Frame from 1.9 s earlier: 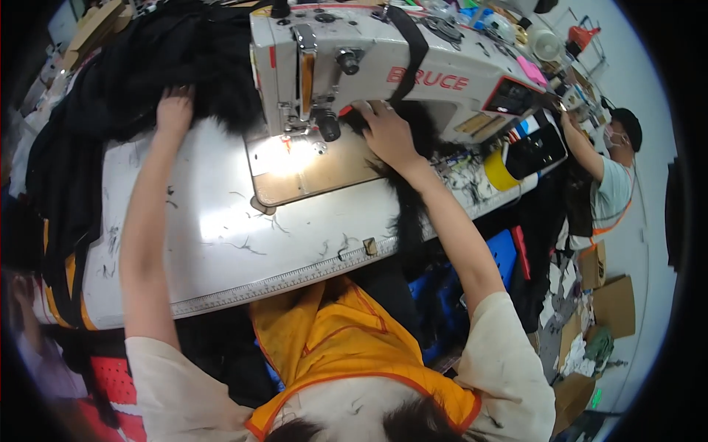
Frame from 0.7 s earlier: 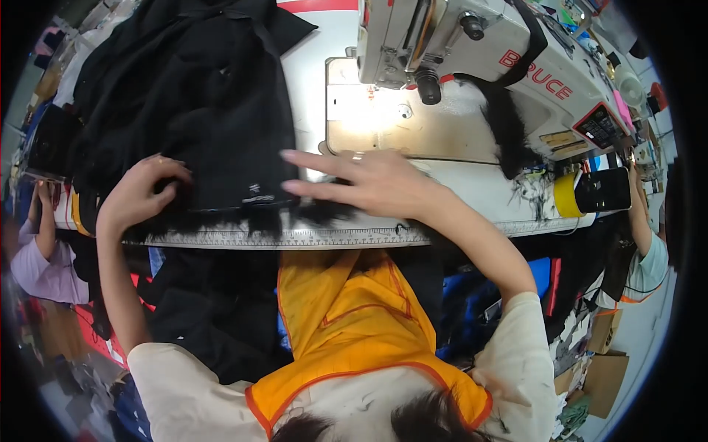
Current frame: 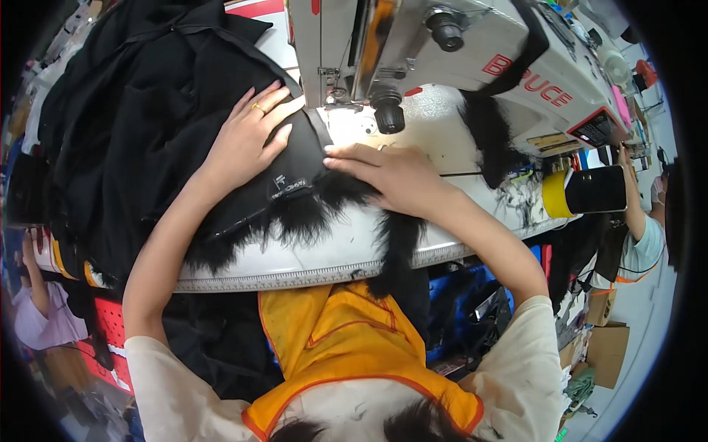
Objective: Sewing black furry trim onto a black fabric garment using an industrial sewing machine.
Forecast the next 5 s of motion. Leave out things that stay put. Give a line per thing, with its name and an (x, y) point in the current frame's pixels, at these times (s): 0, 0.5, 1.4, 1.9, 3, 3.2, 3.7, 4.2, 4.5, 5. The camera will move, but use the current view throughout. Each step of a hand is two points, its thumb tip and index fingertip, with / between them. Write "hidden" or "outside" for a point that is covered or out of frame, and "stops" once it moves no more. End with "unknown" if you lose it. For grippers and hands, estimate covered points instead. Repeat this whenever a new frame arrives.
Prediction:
black garment with fur hem: (177, 122) (173, 119) (173, 176) (173, 176) (173, 176) (173, 176) (140, 154) (168, 206) stops
black furry trim strip: (398, 238) (398, 250) (373, 236) (419, 264) (445, 302) (445, 302) hidden hidden hidden hidden
black fabric piece: (210, 337) (210, 337) (210, 337) (210, 337) (210, 337) (210, 337) (210, 337) (178, 351) (189, 337) (162, 353)
left hand: (283, 126)/(296, 99) (283, 142)/(290, 111) (253, 306)/(256, 288) (236, 317)/(237, 301) (367, 297)/(378, 290) (323, 316)/(338, 308) (253, 173)/(268, 153) (237, 330)/(217, 317) (198, 335)/(190, 339) (138, 375)/(128, 377)
right hand: (372, 196)/(330, 161) (364, 196)/(328, 152) (489, 209)/(488, 182) (533, 274)/(537, 262) (470, 363)/(472, 355) (446, 341)/(445, 337) (344, 172)/(331, 149) (366, 176)/(343, 157) (356, 304)/(340, 305) (350, 339)/(331, 339)

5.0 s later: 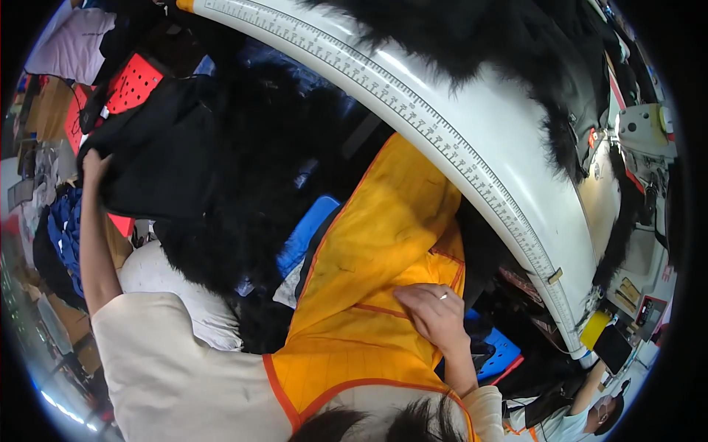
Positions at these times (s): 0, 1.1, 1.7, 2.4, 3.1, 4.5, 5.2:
black garment with fur hem: (509, 39) (509, 39) (509, 39) (509, 39) (557, 6) (572, 21) (562, 11)
black furry trim strip: hidden (410, 268) (528, 319) (525, 302) (542, 300) (562, 288) (556, 285)
black fabric piece: (155, 155) (312, 189) stops
left hand: (111, 156)/(99, 151) (403, 267)/(429, 243) (588, 305)/(590, 295) (566, 259)/(566, 252) (550, 152)/(573, 159) (559, 160)/(577, 160) (555, 141)/(573, 143)
right hand: (414, 306)/(404, 294) (399, 292)/(397, 266) (569, 327)/(593, 297) (566, 277)/(563, 256) (575, 192)/(585, 180) (574, 186)/(579, 175) (572, 183)/(573, 181)

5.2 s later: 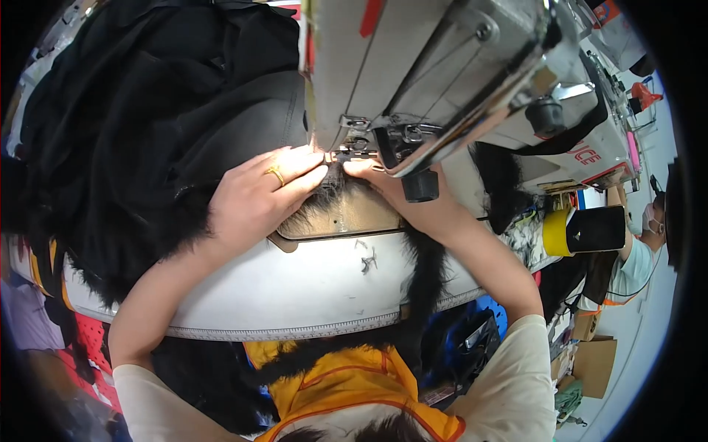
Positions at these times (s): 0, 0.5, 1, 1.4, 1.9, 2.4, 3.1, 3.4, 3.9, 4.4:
black garment with fur hem: (155, 127) (147, 132) (148, 128) (149, 130) (139, 131) (139, 137) (149, 122) stops
black furry trim strip: (420, 304) (414, 307) (415, 306) (416, 307) (414, 311) (341, 315) (317, 312) (312, 302) (308, 301) (307, 294)
left hand: (298, 198)/(316, 176) (300, 197)/(316, 175) (298, 187)/(313, 163) (299, 180)/(315, 158) (299, 191)/(298, 174) (305, 214)/(318, 197) (287, 207)/(313, 187) (289, 194)/(330, 175) (269, 188)/(309, 169) (276, 176)/(302, 163)
right hand: (374, 182)/(372, 180) (348, 186)/(342, 170) (361, 181)/(359, 177) (363, 172)/(350, 164) (348, 202)/(348, 185) (358, 202)/(347, 180) (360, 203)/(338, 192) (374, 200)/(367, 183) (353, 185)/(341, 168) (355, 178)/(341, 161)

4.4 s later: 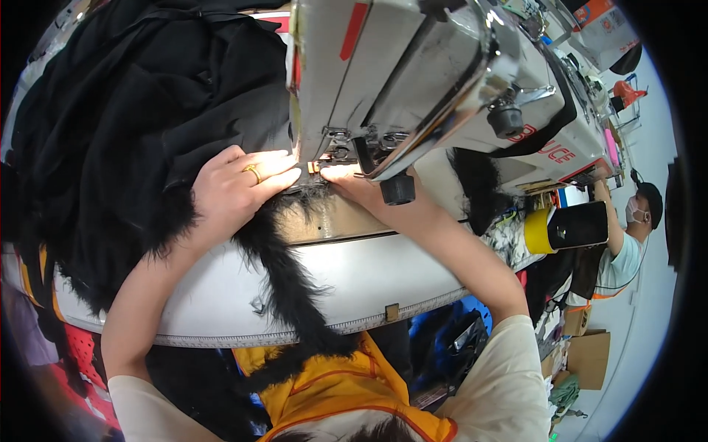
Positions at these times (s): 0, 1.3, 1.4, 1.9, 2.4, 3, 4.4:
black garment with fur hem: (138, 133) (126, 116) (126, 115) (132, 124) (129, 127) (131, 138) (122, 129)
black furry trim strip: (297, 301) (292, 301) (291, 298) (292, 298) (275, 296) (276, 289) (200, 243)
left hand: (265, 187)/(289, 174) (255, 193)/(292, 175) (262, 194)/(288, 184) (286, 179)/(302, 171) (268, 186)/(281, 172) (276, 198)/(288, 189) (231, 175)/(252, 157)
right hand: (341, 188)/(326, 172) (333, 191)/(345, 185) (346, 195)/(356, 187) (377, 179)/(371, 171) (367, 185)/(361, 173) (393, 173)/(374, 163) (414, 219)/(374, 193)

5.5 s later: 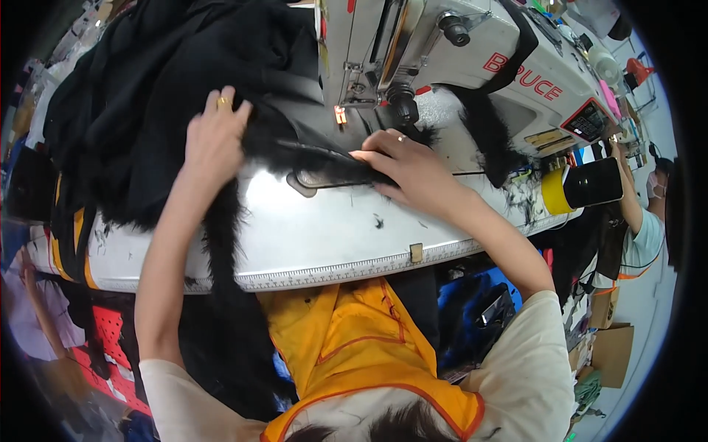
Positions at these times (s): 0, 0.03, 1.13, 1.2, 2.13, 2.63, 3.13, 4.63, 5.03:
black garment with fur hem: (171, 99) (173, 100) (214, 104) (214, 102) (206, 120) (199, 97) (195, 93) (200, 106) (198, 88)
black furry trim strip: (225, 204) (223, 204) (337, 235) (338, 238) (265, 257) (283, 211) (284, 198) (287, 218) (299, 196)
left hand: (227, 133)/(244, 105) (229, 130)/(247, 102) (188, 196)/(189, 179) (188, 187)/(189, 172) (315, 172)/(330, 149) (319, 151)/(339, 136) (313, 146)/(324, 135) (313, 155)/(324, 144) (318, 149)/(333, 134)
right hand: (372, 177)/(356, 148) (374, 177)/(358, 148) (361, 196)/(317, 168) (353, 203)/(320, 157) (396, 149)/(362, 128) (394, 136)/(375, 119) (396, 132)/(400, 133) (389, 132)/(364, 118) (412, 124)/(414, 127)

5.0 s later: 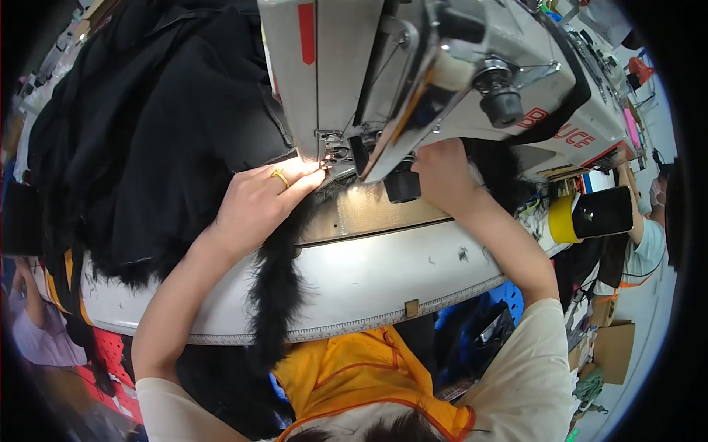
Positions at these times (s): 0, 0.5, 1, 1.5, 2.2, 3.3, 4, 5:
black garment with fur hem: (155, 133) (159, 136) (156, 147) (165, 156) (166, 158) (164, 132) (179, 156) (166, 127)
black furry trim strip: (281, 249) (287, 254) (275, 280) (294, 293) (264, 315) (271, 266) (260, 330) (270, 271)
left hand: (300, 193)/(316, 175) (301, 193)/(326, 173) (290, 203)/(303, 172) (311, 221)/(320, 190) (311, 215)/(321, 186) (299, 189)/(318, 170) (290, 226)/(300, 199) (297, 201)/(319, 177)
right hand: (410, 155)/(412, 159) (410, 160)/(409, 158) (404, 159)/(395, 149) (386, 178)/(349, 154) (380, 191)/(347, 162) (415, 151)/(412, 148) (402, 180)/(366, 172) (413, 143)/(407, 134)

